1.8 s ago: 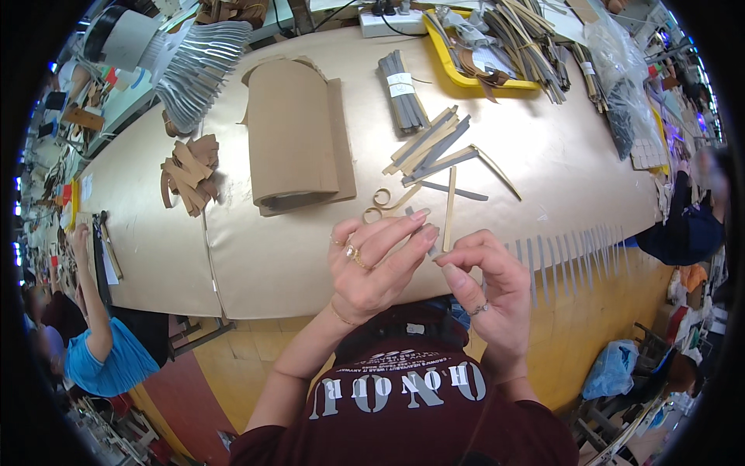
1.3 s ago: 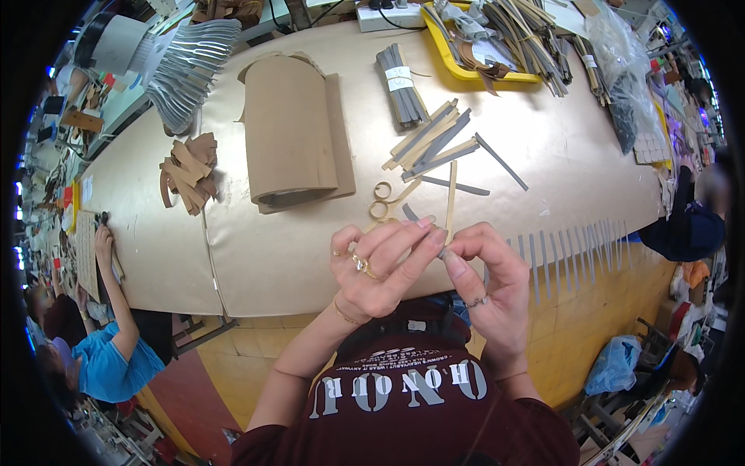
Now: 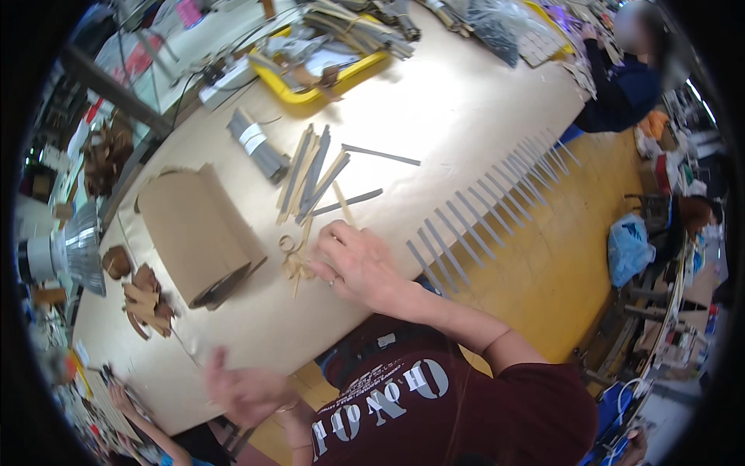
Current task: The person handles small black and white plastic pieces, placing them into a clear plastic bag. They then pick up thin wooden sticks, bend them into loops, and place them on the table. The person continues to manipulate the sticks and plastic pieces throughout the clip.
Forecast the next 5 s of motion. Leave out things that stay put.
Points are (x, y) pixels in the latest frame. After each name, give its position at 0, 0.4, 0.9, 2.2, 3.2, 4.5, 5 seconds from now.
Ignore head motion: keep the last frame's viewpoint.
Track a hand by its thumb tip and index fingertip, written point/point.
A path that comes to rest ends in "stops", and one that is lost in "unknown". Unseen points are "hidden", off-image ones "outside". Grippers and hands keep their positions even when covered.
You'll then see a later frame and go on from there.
gray strip with tan backing: hidden (437, 233) (565, 151) (564, 148) (536, 149) hidden hidden
gray strip with tan backing: (343, 205) (343, 205) (343, 205) (343, 205) (351, 227) (297, 264) (326, 279)
left hand: (230, 399)/(211, 376) (398, 304)/(401, 290) (359, 289)/(359, 271) (365, 287)/(366, 272) (360, 279)/(339, 258) (332, 301)/(323, 284) (330, 292)/(322, 278)
right hand: (313, 270)/(320, 255) (388, 217)/(369, 237) (547, 132)/(551, 150) (573, 145)/(584, 155) (346, 225)/(352, 223) (341, 290)/(340, 286) (338, 288)/(337, 281)

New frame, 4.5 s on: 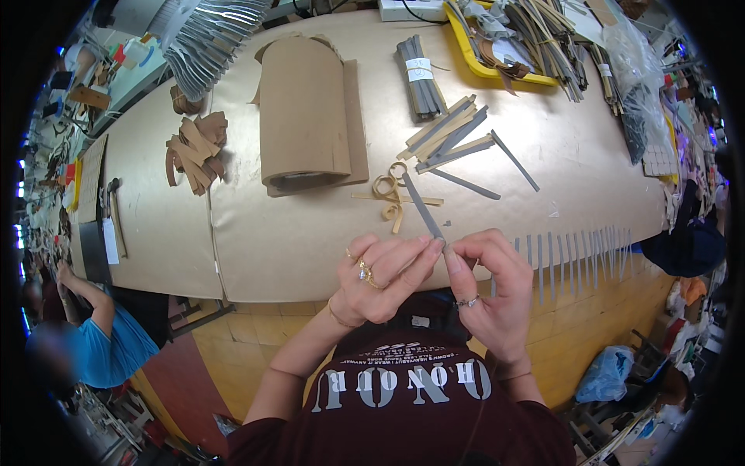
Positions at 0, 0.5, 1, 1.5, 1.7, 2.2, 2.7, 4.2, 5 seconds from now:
gray strip with tan backing: (424, 210) (442, 240) (352, 212) (401, 235) (418, 244) (472, 225) (470, 279) (480, 283) (480, 283)
gray strip with tan backing: (466, 184) (466, 184) (466, 184) (466, 184) (466, 184) (466, 184) (466, 184) (439, 226) (442, 213)
curled tan backing paper: hidden hidden (418, 221) (418, 201) (424, 203) (424, 203) (424, 203) hidden hidden
left hand: (421, 263)/(435, 243) (426, 253)/(435, 237) (305, 216)/(308, 201) (292, 273)/(289, 266) (396, 279)/(406, 278) (446, 292)/(461, 280) (451, 277)/(470, 250) (418, 233)/(418, 215) (427, 259)/(443, 235)
right hand: (449, 258)/(452, 254) (443, 255)/(448, 248) (456, 238)/(459, 234) (428, 212)/(447, 215) (438, 232)/(449, 239) (481, 238)/(461, 249) (474, 284)/(460, 294) (463, 225)/(470, 221) (451, 260)/(454, 250)

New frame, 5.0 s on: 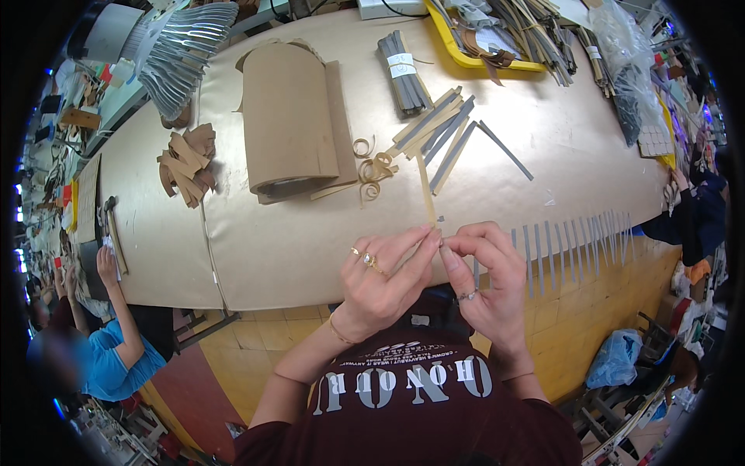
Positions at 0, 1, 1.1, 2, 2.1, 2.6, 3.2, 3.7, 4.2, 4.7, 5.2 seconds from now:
gray strip with tan backing: (431, 210) (436, 207) (436, 207) (440, 236) (438, 238) (438, 224) (605, 228) (631, 229) (629, 235) (641, 238) hidden
gray strip with tan backing: (506, 150) (506, 150) (506, 150) (506, 150) (506, 150) (506, 150) (506, 150) (506, 150) (506, 150) (503, 148) (466, 140)
curled tan backing paper: hidden hidden hidden hidden hidden (400, 232) (410, 228) (430, 235) (413, 232) (397, 239) (397, 239)
left hand: (420, 257)/(434, 232) (423, 255)/(438, 228) (422, 253)/(439, 230) (423, 248)/(433, 235) (421, 249)/(433, 234) (389, 226)/(404, 229) (316, 203)/(331, 204) (353, 238)/(356, 239) (347, 239)/(348, 238) (319, 215)/(311, 204) (405, 250)/(406, 231)
right hand: (444, 257)/(447, 246) (449, 247)/(452, 242) (449, 246)/(452, 243) (441, 255)/(443, 241) (441, 256)/(443, 242) (443, 266)/(457, 224) (631, 275)/(619, 272) (631, 213)/(636, 207) (628, 214)/(642, 220) (521, 163)/(530, 148) (480, 133)/(483, 133)

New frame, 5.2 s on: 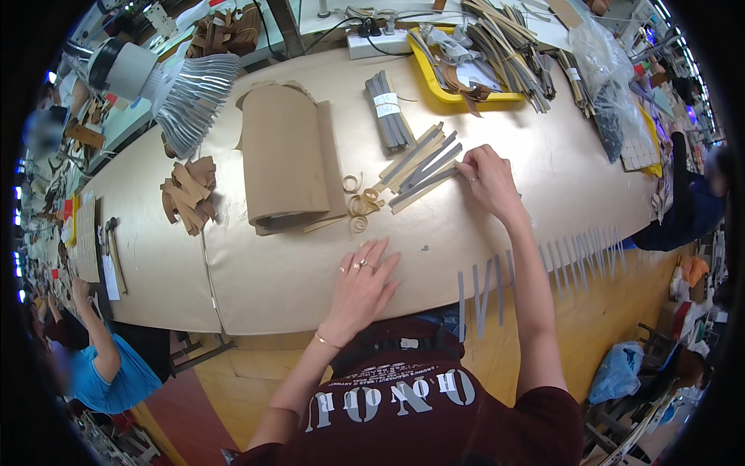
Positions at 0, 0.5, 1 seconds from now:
gray strip with tan backing: (448, 172) (439, 196) (439, 196)
gray strip with tan backing: (424, 186) (435, 198) (415, 210)
left hand: (394, 279)/(394, 261) (396, 223)/(379, 187) (385, 226)/(388, 213)
right hand: (462, 165)/(466, 165) (482, 183)/(483, 182) (461, 206)/(467, 206)

